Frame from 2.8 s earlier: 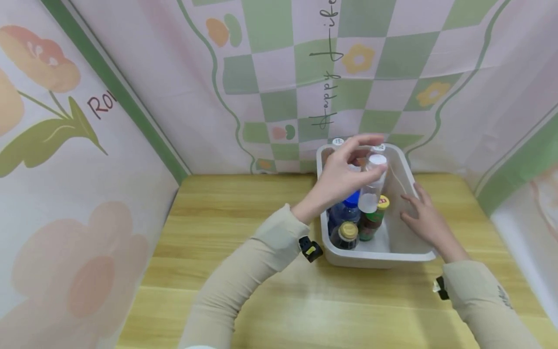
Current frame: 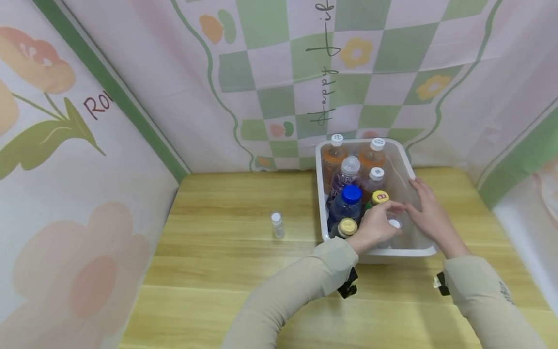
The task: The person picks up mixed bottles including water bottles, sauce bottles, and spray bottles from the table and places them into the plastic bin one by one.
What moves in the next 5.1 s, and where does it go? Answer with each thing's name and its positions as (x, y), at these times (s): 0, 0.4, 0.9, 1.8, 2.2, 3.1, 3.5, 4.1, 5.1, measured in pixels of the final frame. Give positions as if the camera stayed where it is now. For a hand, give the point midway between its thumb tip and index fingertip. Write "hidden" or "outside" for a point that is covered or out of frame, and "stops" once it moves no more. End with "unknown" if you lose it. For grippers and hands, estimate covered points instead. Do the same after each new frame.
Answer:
left hand: (416, 220) (414, 225) (414, 230) (411, 233) (412, 231) (415, 221) (418, 216) (435, 218) (352, 165)

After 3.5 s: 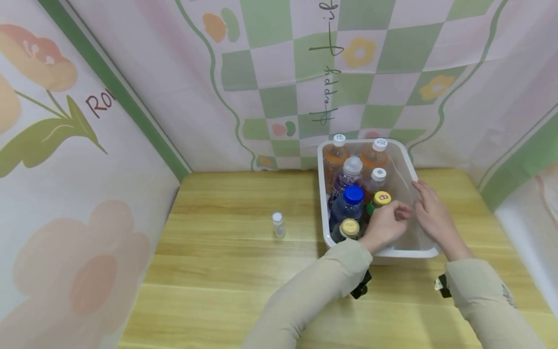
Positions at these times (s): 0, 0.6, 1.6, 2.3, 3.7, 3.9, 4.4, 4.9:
left hand: (420, 217) (437, 219) (354, 165) (291, 167) (291, 212) (291, 212) (292, 213) (288, 203)

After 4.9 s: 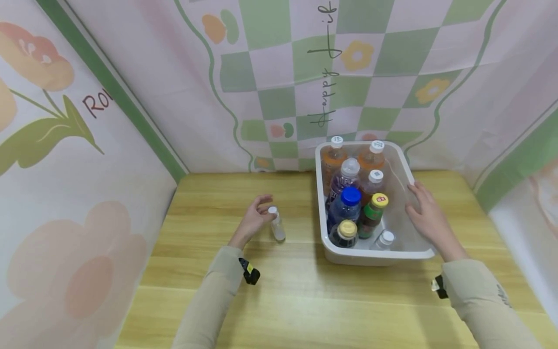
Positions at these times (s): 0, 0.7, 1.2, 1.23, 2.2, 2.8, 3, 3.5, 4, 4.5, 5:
slim clear bottle with white cap: (276, 224) (288, 195) (307, 179) (309, 178) (375, 194) (390, 221) (389, 226) (385, 231) (388, 237) (384, 241) hidden
left hand: (286, 205) (296, 172) (317, 151) (319, 150) (401, 165) (423, 199) (421, 205) (416, 213) (417, 222) (408, 225) (405, 227)

